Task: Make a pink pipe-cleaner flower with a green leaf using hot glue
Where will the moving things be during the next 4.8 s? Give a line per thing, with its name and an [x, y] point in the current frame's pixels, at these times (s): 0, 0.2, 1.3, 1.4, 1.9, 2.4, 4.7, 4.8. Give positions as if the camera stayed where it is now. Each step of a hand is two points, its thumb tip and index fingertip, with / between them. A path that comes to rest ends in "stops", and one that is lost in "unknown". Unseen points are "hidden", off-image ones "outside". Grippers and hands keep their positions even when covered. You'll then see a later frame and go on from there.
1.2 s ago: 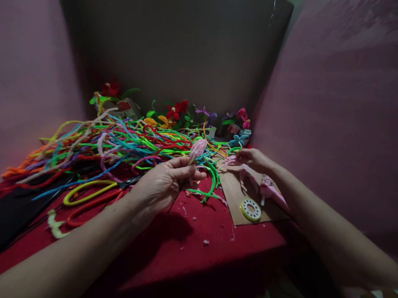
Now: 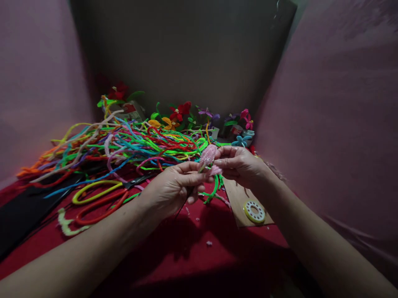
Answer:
pink pipe-cleaner flower on a thin stem: [206, 159] [205, 158] [201, 156] [201, 156] [195, 151] [195, 152] stops
pink hot glue gun: hidden hidden [299, 181] [292, 181] [240, 182] hidden hidden [277, 198]
pink pipe-cleaner petal: [215, 171] [214, 171] [213, 167] [212, 166] [205, 161] stops
left hand: [207, 177]/[206, 172] [206, 177]/[203, 171] [202, 174]/[198, 167] [202, 174]/[198, 167] [197, 167]/[195, 163] stops
right hand: [215, 164]/[219, 159] [214, 165]/[218, 161] [297, 191]/[293, 191] unknown

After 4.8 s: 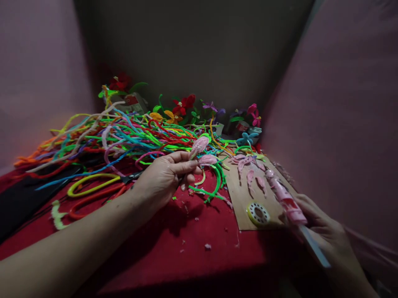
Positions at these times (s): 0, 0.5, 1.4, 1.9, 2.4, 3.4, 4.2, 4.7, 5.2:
pink pipe-cleaner flower on a thin stem: [197, 149] [199, 150] [210, 162] [214, 168] [214, 168] [214, 170] [206, 158] [205, 161] [211, 163]
pink hot glue gun: [285, 201] [286, 201] [294, 208] stops
pink pipe-cleaner petal: [208, 160] [209, 161] [232, 173] [226, 175] [226, 177] [225, 182] [199, 157] [202, 158] [204, 151]
left hand: [199, 166]/[197, 161] [200, 167]/[199, 163] [213, 183]/[209, 177] [217, 189]/[214, 180] [217, 188]/[216, 181] [210, 187]/[213, 187] [207, 163]/[209, 171] [205, 167]/[211, 171] [212, 173]/[216, 181]
right hand: [286, 214]/[281, 202] [294, 209]/[289, 203] [237, 176]/[236, 174] [226, 177]/[223, 177] [223, 178]/[220, 179] [221, 184]/[219, 183] [224, 190]/[223, 186] [199, 177]/[192, 183] [215, 180]/[209, 187]

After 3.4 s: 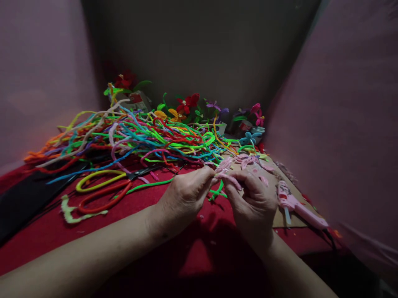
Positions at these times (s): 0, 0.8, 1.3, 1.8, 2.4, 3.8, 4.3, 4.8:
pink pipe-cleaner flower on a thin stem: [220, 168] [212, 156] [211, 159] [218, 160] [216, 170] [215, 166] [222, 176] [220, 172]
pink pipe-cleaner petal: [231, 180] [206, 154] [209, 156] [211, 149] [204, 159] [207, 153] [216, 163] [215, 157]
pink pipe-cleaner petal: [264, 180] [264, 180] [264, 180] [264, 180] [264, 180] [257, 173] [235, 182] [238, 177]
left hand: [215, 184]/[219, 184] [214, 161]/[215, 168] [212, 164]/[217, 168] [219, 170]/[223, 178] [223, 185]/[222, 184] [221, 177]/[221, 175] [227, 190]/[229, 191] [224, 186]/[224, 186]
right hand: [226, 182]/[225, 181] [230, 187]/[228, 183] [206, 174]/[199, 180] [222, 177]/[216, 184] [223, 188]/[220, 190] [266, 170]/[259, 165] [244, 178]/[243, 177] [302, 204]/[297, 190]

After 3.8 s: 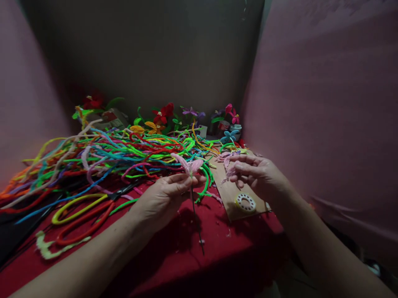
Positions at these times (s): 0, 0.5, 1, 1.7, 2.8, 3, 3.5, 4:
pink pipe-cleaner flower on a thin stem: [190, 171] [197, 179] [194, 176] [185, 167] [164, 153] stops
pink hot glue gun: [271, 191] [271, 191] [268, 188] [274, 168] [217, 166] [208, 166] [206, 166] [204, 167]
pink pipe-cleaner petal: [180, 161] [190, 169] [188, 164] [176, 155] [154, 144] stops
pink pipe-cleaner petal: [231, 170] [211, 182] [213, 177] [204, 165] [177, 150] stops
left hand: [196, 180]/[197, 179] [203, 191]/[205, 192] [198, 188]/[200, 188] [191, 178]/[190, 176] [167, 159]/[167, 158] [169, 160]/[169, 160] stops
right hand: [235, 166]/[231, 162] [216, 177]/[218, 176] [278, 188]/[273, 177] [261, 183]/[255, 179] unknown

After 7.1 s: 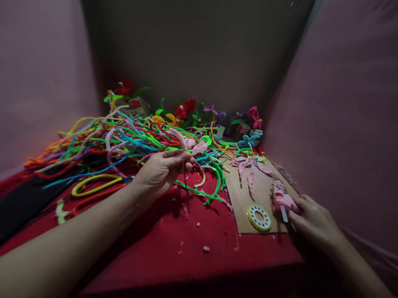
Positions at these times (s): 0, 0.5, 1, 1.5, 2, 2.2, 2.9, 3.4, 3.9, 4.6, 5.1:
pink pipe-cleaner flower on a thin stem: [185, 147] [191, 152] [196, 158] [204, 166] [206, 168] [208, 170] [210, 170] [209, 168] [195, 153] [196, 154] [199, 158]
pink pipe-cleaner petal: [178, 136] [183, 139] [190, 146] [201, 153] [205, 156] [208, 157] [211, 158] [209, 157] [192, 141] [193, 142] [193, 145]
pink pipe-cleaner petal: [200, 148] [210, 152] [222, 170] [224, 171] [222, 175] [221, 174] [223, 175] [225, 169] [206, 147] [209, 150] [211, 151]
pink pipe-cleaner petal: [251, 179] [251, 179] [251, 179] [251, 179] [251, 179] [251, 179] [251, 179] [251, 179] [251, 179] [250, 179] [250, 169]
left hand: [188, 156]/[189, 155] [194, 163]/[195, 163] [200, 171]/[204, 171] [204, 181]/[208, 181] [208, 182]/[210, 187] [209, 182]/[211, 187] [211, 184]/[210, 192] [209, 177]/[203, 189] [197, 163]/[196, 163] [200, 166]/[199, 167] [201, 169]/[205, 168]
right hand: [284, 205]/[287, 208] [248, 184]/[242, 175] [213, 173]/[215, 169] [215, 173]/[212, 170] [215, 174]/[212, 173] [216, 175]/[211, 174] [217, 174]/[217, 177] [216, 175]/[223, 166] [256, 155]/[254, 156] [254, 176]/[250, 177] [256, 163]/[253, 163]

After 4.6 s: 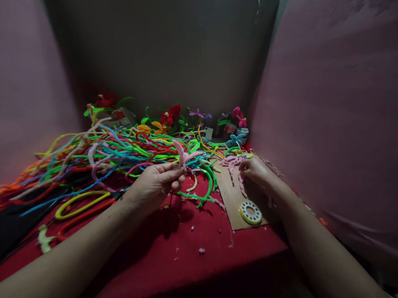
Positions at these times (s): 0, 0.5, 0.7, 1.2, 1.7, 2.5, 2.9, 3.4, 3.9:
pink pipe-cleaner flower on a thin stem: [183, 161] [186, 164] [191, 169] [189, 170] [186, 165] [165, 152] [169, 154] [170, 156] [171, 156]
pink hot glue gun: [270, 195] [270, 195] [270, 195] [270, 195] [274, 190] [213, 165] [213, 168] [212, 172] hidden
pink pipe-cleaner petal: [178, 149] [178, 152] [184, 157] [184, 159] [179, 154] [155, 144] [160, 146] [161, 147] [163, 148]
pink pipe-cleaner petal: [195, 155] [197, 156] [202, 163] [200, 162] [197, 158] [173, 142] [176, 145] [178, 147] [179, 148]
pink pipe-cleaner petal: [241, 177] [236, 169] [224, 175] [207, 175] [202, 169] [178, 150] [180, 153] [182, 156] [183, 157]
left hand: [188, 172]/[187, 172] [189, 174]/[193, 173] [195, 179]/[203, 175] [193, 181]/[196, 179] [188, 176]/[191, 174] [171, 160]/[169, 160] [174, 161]/[174, 161] [176, 163]/[176, 164] [177, 164]/[178, 163]
right hand: [244, 174]/[241, 175] [240, 162]/[239, 163] [231, 167]/[231, 167] [228, 179]/[228, 171] [280, 198]/[276, 193] [212, 176]/[208, 173] unknown

